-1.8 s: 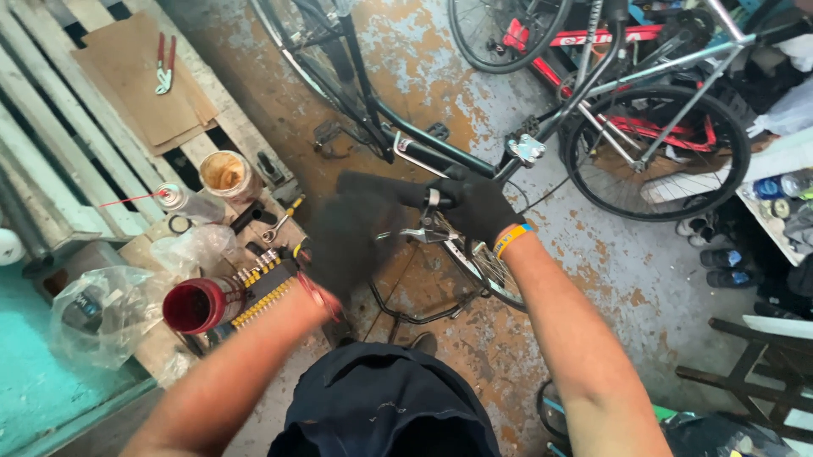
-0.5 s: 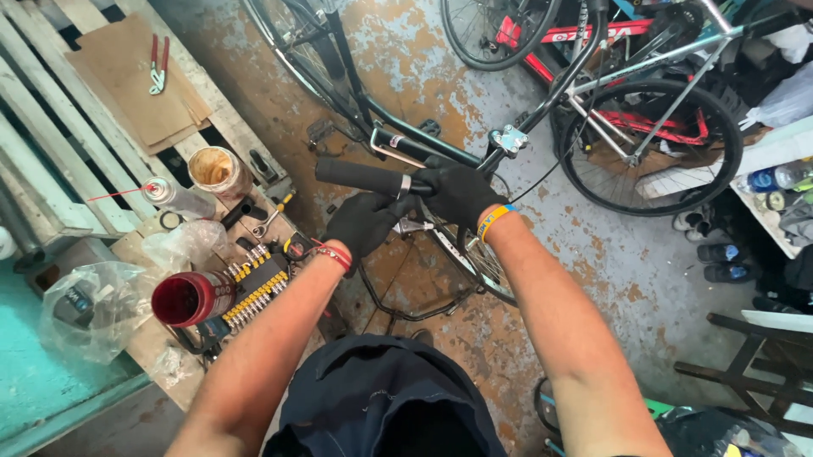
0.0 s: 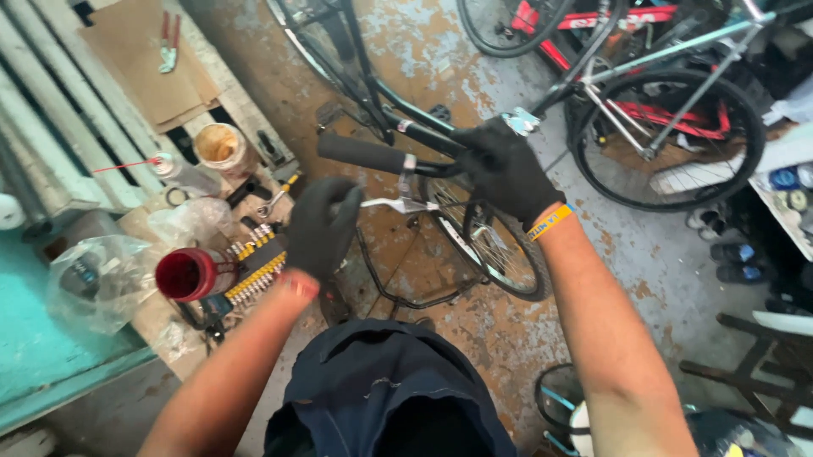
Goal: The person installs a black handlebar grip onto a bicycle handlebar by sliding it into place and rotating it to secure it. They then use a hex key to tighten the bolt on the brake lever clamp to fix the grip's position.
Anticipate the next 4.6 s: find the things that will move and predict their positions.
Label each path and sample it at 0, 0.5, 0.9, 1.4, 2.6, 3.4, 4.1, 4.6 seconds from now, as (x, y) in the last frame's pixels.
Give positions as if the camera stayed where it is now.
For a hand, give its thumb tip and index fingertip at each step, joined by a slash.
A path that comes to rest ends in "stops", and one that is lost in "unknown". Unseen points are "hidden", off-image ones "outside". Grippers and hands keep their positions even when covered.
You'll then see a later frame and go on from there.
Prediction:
large silver hex key: hidden hidden hidden (366, 292) hidden (413, 280) (437, 291) (420, 262)
silver hex key: hidden hidden hidden hidden (303, 276) (400, 322) (391, 292) (379, 277)
left hand: (360, 191)/(358, 186) (423, 195)/(420, 190) (416, 238)/(412, 231) (373, 275)/(384, 277) (305, 284)/(300, 285) (400, 326)/(397, 310) (420, 284)/(385, 258) (416, 186)/(423, 206)
right hand: (460, 158)/(454, 133) (482, 275)/(478, 257) (486, 286)/(481, 260) (383, 305)/(380, 300) (344, 299)/(342, 298) (400, 290)/(392, 287) (428, 296)/(422, 311) (426, 256)/(413, 268)

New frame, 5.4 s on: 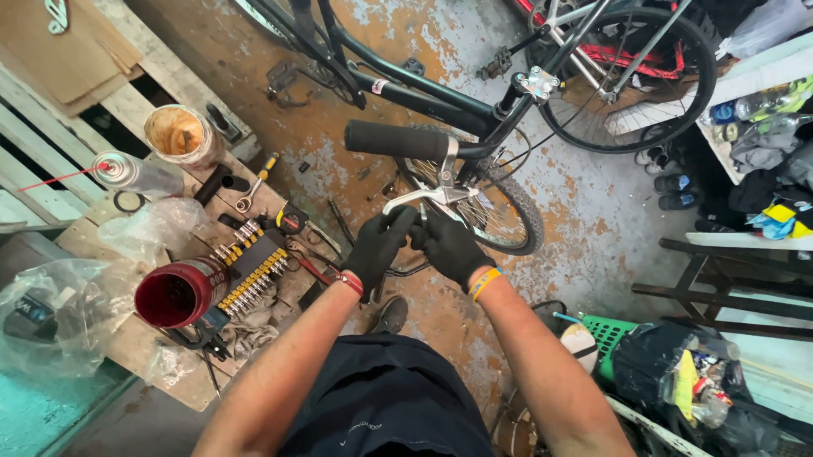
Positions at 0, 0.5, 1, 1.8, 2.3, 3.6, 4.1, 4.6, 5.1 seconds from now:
large silver hex key: (423, 213) hidden hidden (487, 250) (497, 195) (488, 171) stops
silver hex key: (380, 287) (360, 277) (394, 258) hidden hidden hidden hidden hidden hidden
black bicycle: (432, 105) (432, 105) (418, 105) (422, 107) (423, 104) (412, 101) stops
left hand: (409, 212)/(413, 222) (388, 169)/(398, 173) (392, 167)/(405, 178) (406, 175)/(407, 164) (425, 158)/(427, 152) (436, 162)/(439, 156) (439, 162)/(444, 151) (444, 166)/(446, 156) (438, 161)/(440, 153)
right hand: (408, 229)/(410, 226) (424, 213)/(423, 205) (386, 226)/(388, 219) (455, 251)/(432, 265) (465, 202)/(480, 178) (458, 193)/(455, 188) stops

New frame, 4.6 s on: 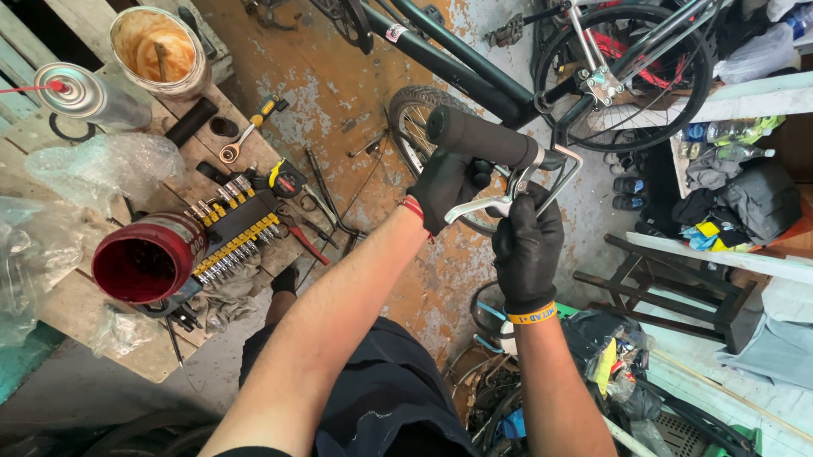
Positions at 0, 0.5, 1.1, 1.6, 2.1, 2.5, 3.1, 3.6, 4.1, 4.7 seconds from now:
black bicycle: (452, 67) (451, 68) (451, 68) (455, 70) (454, 69) (458, 68) (461, 69) (465, 68) stops
left hand: (482, 153)/(485, 141) (476, 145)/(479, 136) (474, 144)/(475, 138) (451, 125)/(444, 130) (466, 111)/(465, 118) (477, 95)/(479, 105) (473, 93)/(480, 106) (464, 88)/(478, 103) (445, 85)/(465, 101) (444, 90)/(471, 109)

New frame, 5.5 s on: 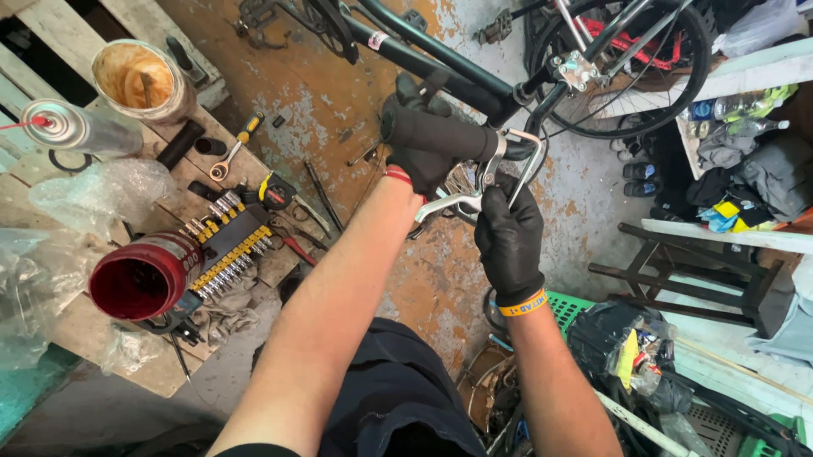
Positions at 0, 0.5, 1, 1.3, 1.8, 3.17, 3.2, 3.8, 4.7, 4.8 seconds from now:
silver hex key: hidden hidden (425, 105) hidden hidden (426, 216) (426, 218) (442, 219) (421, 225) (419, 227)
left hand: (403, 78)/(444, 75) (409, 63)/(433, 71) (406, 75)/(419, 97) (410, 93)/(422, 107) (406, 94)/(430, 90) (459, 169)/(459, 156) (461, 174)/(460, 161) (473, 150)/(469, 173) (479, 146)/(481, 167) (474, 150)/(479, 166)

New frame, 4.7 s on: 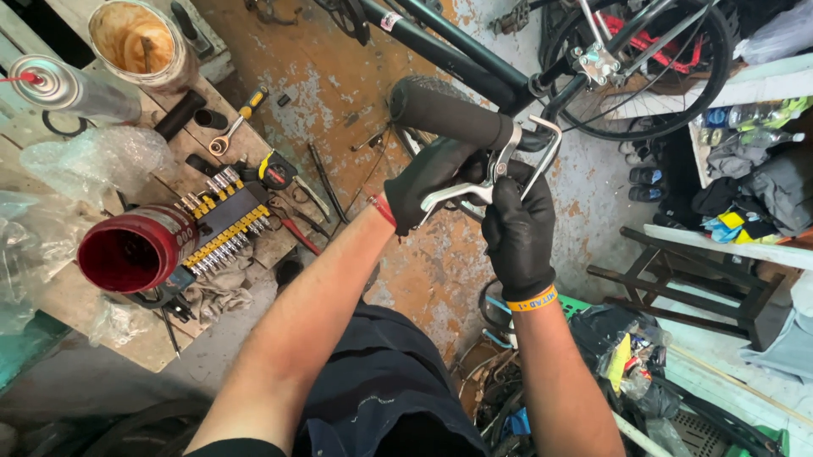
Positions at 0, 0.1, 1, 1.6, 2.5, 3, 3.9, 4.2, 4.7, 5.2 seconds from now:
silver hex key: (426, 216) (424, 218) (436, 73) (503, 110) (398, 139) (453, 115) (539, 77) (520, 54) (520, 53) (435, 61)
black bicycle: (446, 55) (447, 54) (452, 53) (452, 49) (449, 50) (464, 50) (467, 52) (461, 48) stops
left hand: (491, 137)/(492, 159) (486, 141)/(490, 158) (405, 19)/(465, 94) (553, 61)/(563, 53) (372, 112)/(421, 120) (496, 185)/(493, 158) (514, 104)/(523, 93) (502, 111)/(502, 73) (484, 75)/(483, 100) (476, 105)/(484, 96)

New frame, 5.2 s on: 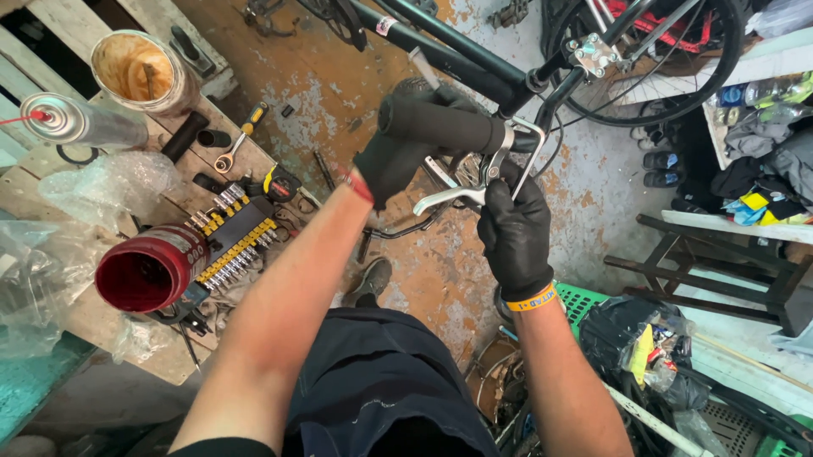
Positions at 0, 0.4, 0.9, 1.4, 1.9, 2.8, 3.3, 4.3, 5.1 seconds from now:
silver hex key: (424, 70) (382, 137) (456, 170) hidden hidden hidden (457, 70) hidden hidden
left hand: (468, 110)/(477, 100) (398, 140)/(438, 129) (461, 181)/(466, 148) (478, 162)/(486, 149) (485, 153)/(491, 141) (391, 106)/(431, 114) (445, 90)/(467, 87) (475, 146)/(496, 121) (459, 176)/(465, 158)

